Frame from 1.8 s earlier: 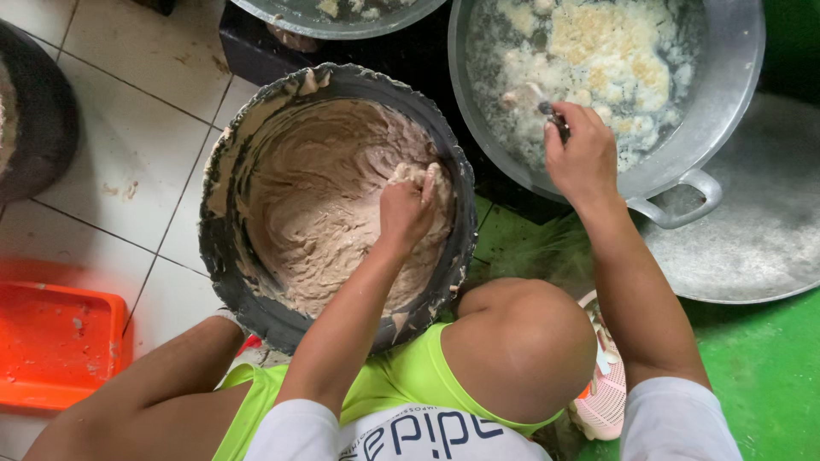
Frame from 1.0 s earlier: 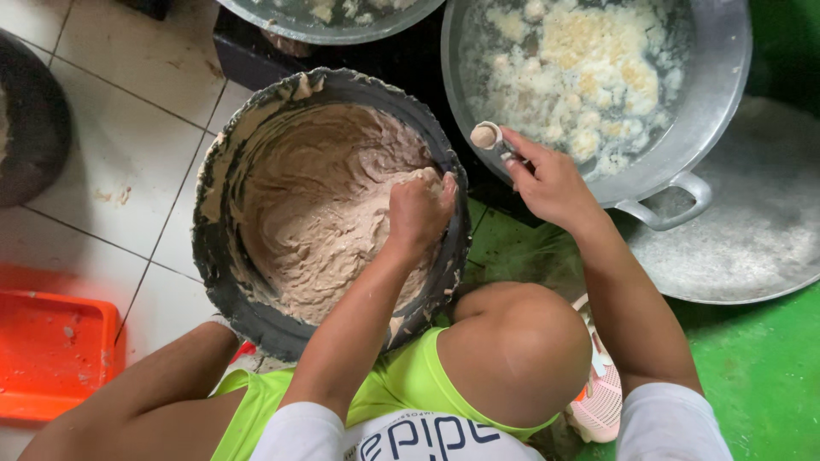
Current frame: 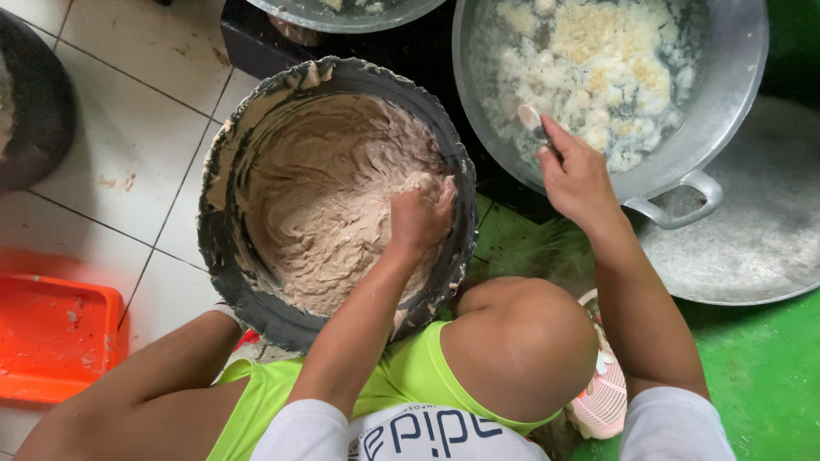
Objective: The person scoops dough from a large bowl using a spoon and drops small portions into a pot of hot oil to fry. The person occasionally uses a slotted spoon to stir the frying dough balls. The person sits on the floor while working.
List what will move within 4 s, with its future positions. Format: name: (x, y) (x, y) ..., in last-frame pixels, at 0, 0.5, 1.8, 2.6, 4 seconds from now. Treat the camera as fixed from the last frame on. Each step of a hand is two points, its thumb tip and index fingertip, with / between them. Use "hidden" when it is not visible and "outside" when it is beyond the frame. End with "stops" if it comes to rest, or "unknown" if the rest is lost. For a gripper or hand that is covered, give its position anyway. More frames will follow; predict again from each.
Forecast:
small measuring spoon with dark handle: (538, 128) (472, 186) (550, 124) (458, 195) (517, 150)
left hand: (450, 184)/(438, 196) (457, 189)/(448, 189) (328, 205)/(311, 215) (453, 184)/(442, 188) (449, 183)/(438, 197)
right hand: (543, 149)/(545, 112) (489, 204)/(474, 179) (551, 144)/(560, 117) (475, 210)/(464, 191) (526, 170)/(520, 148)

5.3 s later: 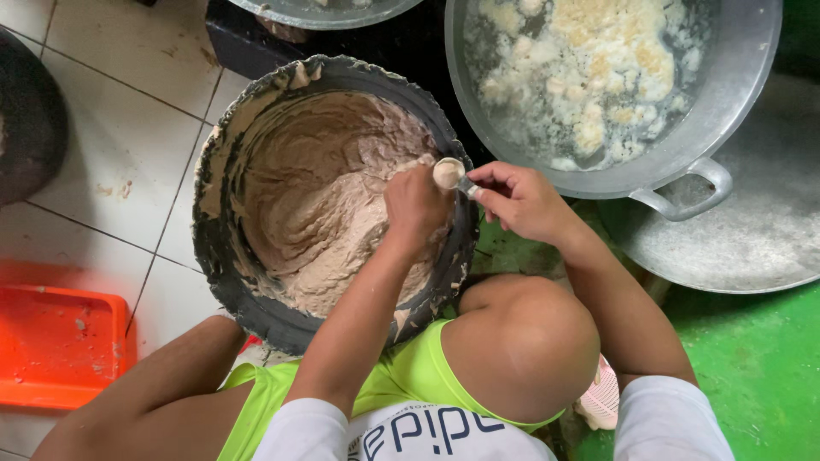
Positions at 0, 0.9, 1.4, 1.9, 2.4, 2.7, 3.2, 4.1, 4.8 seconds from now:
small measuring spoon with dark handle: (461, 182) (502, 149) (498, 142) (468, 181) (528, 120) (480, 175) (519, 136) (524, 132) (526, 141)
left hand: (452, 178)/(435, 183) (457, 163)/(443, 177) (451, 167)/(443, 183) (460, 179)/(450, 181) (443, 175)/(432, 194) (457, 176)/(449, 186) (452, 174)/(444, 188) (355, 198)/(338, 226) (455, 162)/(442, 177)
right hand: (478, 196)/(469, 185) (513, 166)/(513, 156) (511, 159)/(510, 146) (483, 194)/(479, 183) (538, 133)/(545, 119) (495, 189)/(492, 176) (530, 154)/(528, 142) (528, 149)/(531, 135) (531, 163)/(529, 150)

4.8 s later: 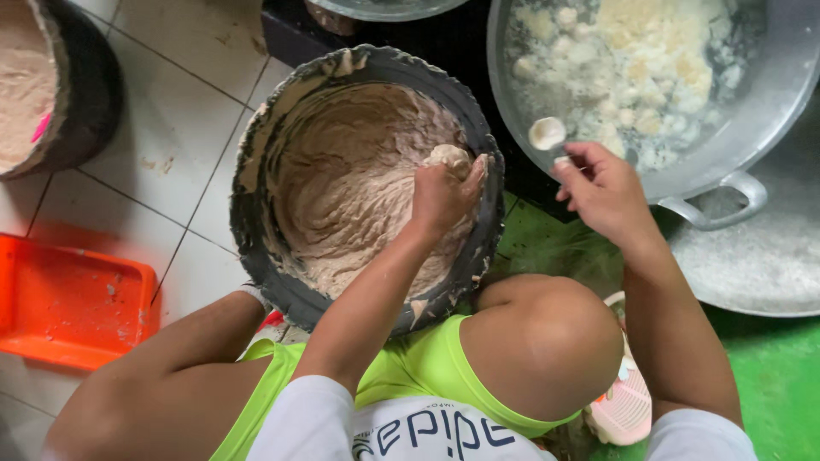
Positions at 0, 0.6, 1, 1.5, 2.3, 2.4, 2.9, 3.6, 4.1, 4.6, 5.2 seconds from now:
small measuring spoon with dark handle: (556, 146) (516, 167) (524, 166) (541, 150) (508, 177) (535, 151) (493, 190) (516, 167) (523, 139) (489, 182) (574, 116)
left hand: (483, 161)/(469, 176) (484, 172)/(475, 179) (490, 167)/(478, 174) (468, 179)/(441, 204) (479, 183)/(471, 192) (482, 174)/(472, 188) (492, 188)/(478, 189) (475, 178)/(465, 187) (471, 171)/(459, 193) (477, 180)/(466, 186) (426, 200)/(399, 215)
right hand: (560, 167)/(558, 155) (531, 184)/(515, 167) (536, 189)/(529, 152) (551, 172)/(551, 134) (523, 192)/(509, 166) (548, 170)/(539, 141) (508, 202)/(493, 181) (531, 183)/(518, 159) (537, 157)/(524, 132) (505, 199)/(494, 172) (576, 133)/(585, 110)

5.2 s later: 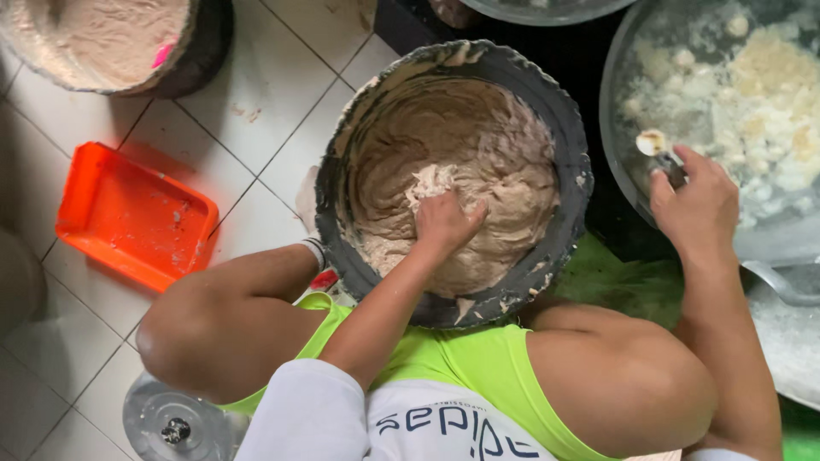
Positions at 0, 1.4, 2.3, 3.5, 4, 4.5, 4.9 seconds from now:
small measuring spoon with dark handle: (662, 155) (509, 250) (573, 213) (585, 196) (617, 178) (569, 207) (606, 185)
left hand: (485, 204)/(453, 212) (503, 209)/(481, 217) (545, 205)/(535, 201) (553, 196)/(538, 202) (526, 200)/(499, 213) (547, 200)/(535, 205) (549, 194)/(529, 214)
right hand: (660, 173)/(675, 151) (523, 315)/(527, 202) (586, 232)/(579, 208) (594, 219)/(595, 208) (623, 200)/(624, 191) (581, 229)/(577, 204) (612, 208)/(608, 183)

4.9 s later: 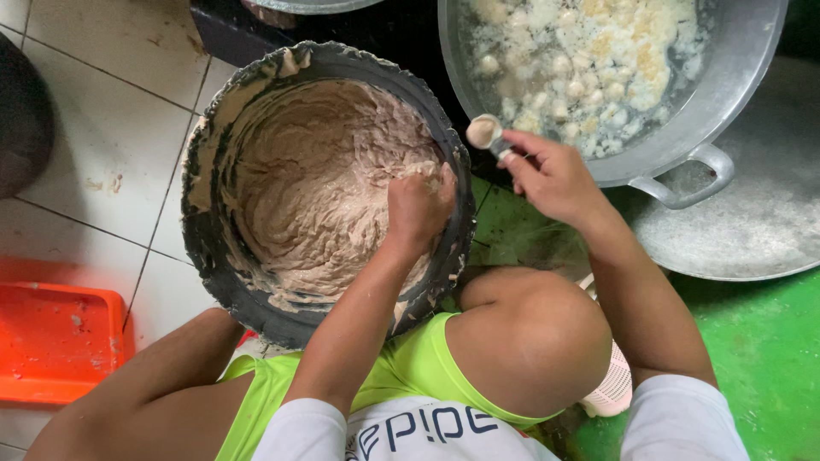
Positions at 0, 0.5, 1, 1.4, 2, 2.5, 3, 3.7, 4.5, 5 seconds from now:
small measuring spoon with dark handle: (496, 142) (467, 178) (522, 109) (543, 98) (461, 182) (530, 125) (484, 164) (466, 181) (470, 175) (534, 96)
left hand: (449, 167)/(439, 192) (458, 176)/(447, 179) (419, 163)/(379, 186) (437, 170)/(419, 182) (456, 176)/(444, 178) (458, 160)/(447, 169) (449, 173)/(427, 196) (453, 175)/(444, 181) (462, 170)/(447, 175) (411, 141)/(376, 160)
right hand: (508, 163)/(499, 138) (482, 195)/(469, 157) (530, 130)/(526, 91) (552, 118)/(558, 93) (475, 196)/(458, 169) (540, 145)/(533, 105) (498, 181)/(487, 140) (476, 192)/(459, 149) (484, 190)/(469, 153) (533, 124)/(535, 81)

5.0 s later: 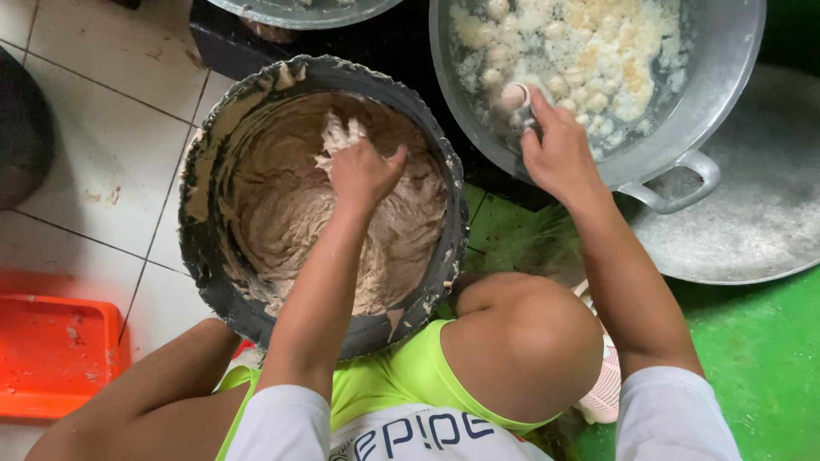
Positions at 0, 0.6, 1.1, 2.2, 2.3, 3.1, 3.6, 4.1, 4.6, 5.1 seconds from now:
small measuring spoon with dark handle: (525, 106) (522, 123) (462, 181) (510, 118) (528, 108) (501, 126) (456, 183) (504, 101) (522, 112) (456, 185)
left hand: (407, 151)/(372, 170) (445, 171)/(432, 180) (447, 180)/(433, 187) (440, 182)/(426, 182) (437, 168)/(428, 188) (444, 167)/(435, 192) (464, 189)/(442, 186) (405, 186)/(374, 213) (447, 169)/(430, 187) (451, 182)/(438, 181)
right hand: (525, 132)/(526, 91) (529, 143)/(532, 131) (478, 195)/(464, 175) (519, 137)/(512, 96) (533, 123)/(532, 90) (510, 144)/(507, 103) (473, 202)/(456, 159) (514, 125)/(512, 91) (530, 135)/(532, 118) (472, 197)/(454, 175)

